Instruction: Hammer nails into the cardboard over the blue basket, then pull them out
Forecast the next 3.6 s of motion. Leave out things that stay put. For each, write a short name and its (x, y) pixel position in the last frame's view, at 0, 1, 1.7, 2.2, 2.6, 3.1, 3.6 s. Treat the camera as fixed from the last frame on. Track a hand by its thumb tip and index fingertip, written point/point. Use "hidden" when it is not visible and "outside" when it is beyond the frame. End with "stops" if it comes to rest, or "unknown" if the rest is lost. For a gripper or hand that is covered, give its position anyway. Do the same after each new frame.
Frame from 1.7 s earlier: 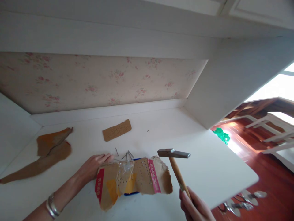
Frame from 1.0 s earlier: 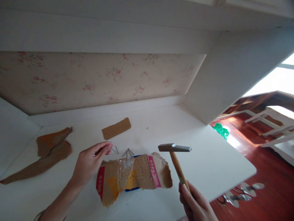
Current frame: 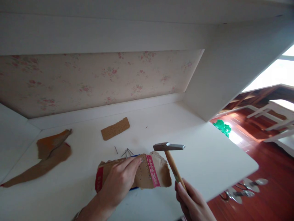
hammer with wooden handle: (171, 160) (168, 161) (167, 161) (166, 162) stops

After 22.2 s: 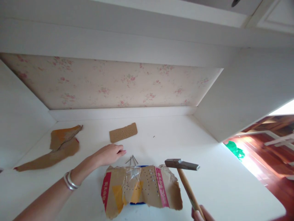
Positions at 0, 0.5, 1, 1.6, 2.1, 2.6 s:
hammer with wooden handle: hidden hidden (189, 179) (192, 180) (185, 184) (184, 182)
thin metal nail: hidden hidden hidden (110, 140) (153, 182) hidden
left hand: (126, 151)/(119, 157) (131, 159)/(126, 162) (129, 161)/(125, 164) (110, 144)/(112, 139) (153, 182)/(153, 183) (153, 181)/(153, 185)

